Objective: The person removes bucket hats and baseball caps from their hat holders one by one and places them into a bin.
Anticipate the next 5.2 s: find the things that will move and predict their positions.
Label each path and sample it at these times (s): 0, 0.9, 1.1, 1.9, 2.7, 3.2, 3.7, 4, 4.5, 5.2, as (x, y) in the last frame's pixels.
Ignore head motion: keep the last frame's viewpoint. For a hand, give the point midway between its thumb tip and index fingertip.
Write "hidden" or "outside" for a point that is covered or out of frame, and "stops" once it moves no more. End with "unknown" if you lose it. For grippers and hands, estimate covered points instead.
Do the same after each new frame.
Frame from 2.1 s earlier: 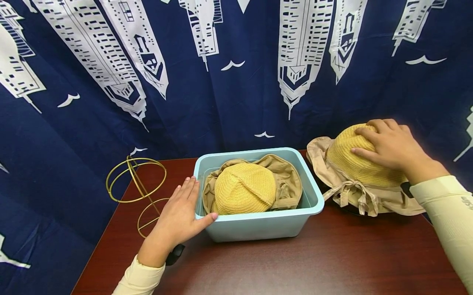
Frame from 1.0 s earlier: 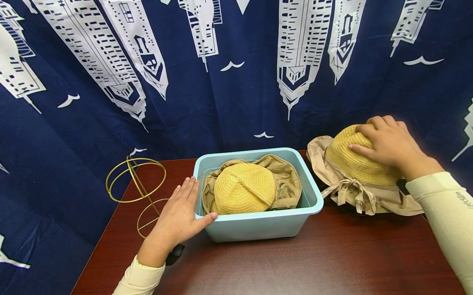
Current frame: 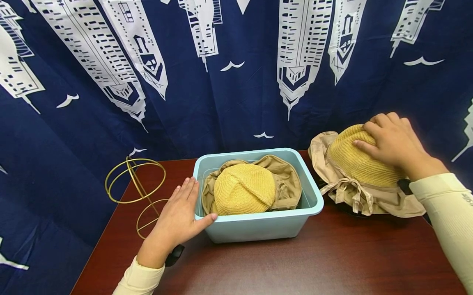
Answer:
yellow straw hat with light beige brim: (365, 166) (343, 138) (320, 136) (254, 175) (251, 179) stops
right hand: (365, 136) (350, 101) (319, 102) (240, 160) (242, 173) (251, 163) (237, 175) (234, 178) (238, 169) (236, 160)

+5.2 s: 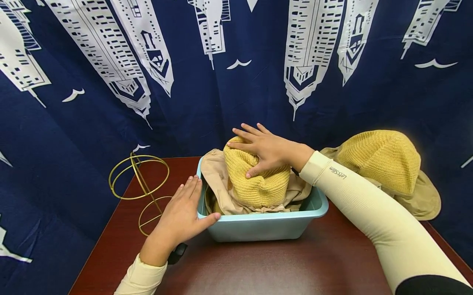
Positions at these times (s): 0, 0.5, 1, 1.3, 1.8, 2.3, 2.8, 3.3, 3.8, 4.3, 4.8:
right hand: (241, 160) (234, 167) unknown

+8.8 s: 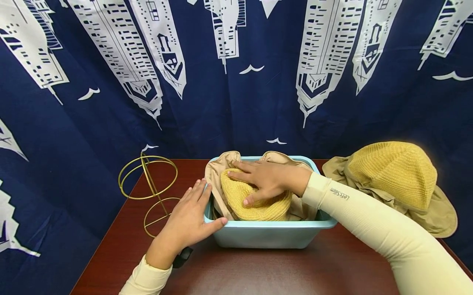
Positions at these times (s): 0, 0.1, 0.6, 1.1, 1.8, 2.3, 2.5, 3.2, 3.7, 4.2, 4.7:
right hand: (240, 186) (238, 180) (222, 163) (232, 172) (240, 192) (236, 199) unknown

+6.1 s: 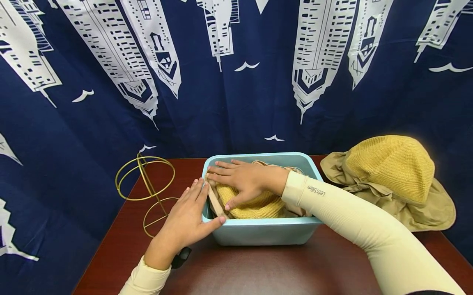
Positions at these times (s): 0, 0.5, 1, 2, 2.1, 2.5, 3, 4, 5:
right hand: (221, 191) (221, 194) (223, 200) (251, 153) (263, 151) (320, 153) (375, 145) (380, 151) (385, 150)

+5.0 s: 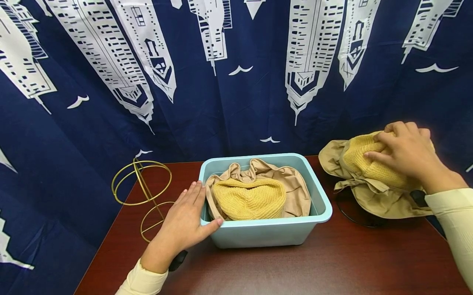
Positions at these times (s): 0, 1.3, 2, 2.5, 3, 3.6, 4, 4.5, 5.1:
yellow straw hat with khaki brim: (381, 169) (378, 156) (335, 132) (259, 168) (251, 178) (254, 178) (255, 180) (256, 181) (256, 184)
right hand: (376, 148) (380, 131) (341, 112) (258, 151) (245, 178) (243, 176) (241, 183) (238, 191) (237, 197)

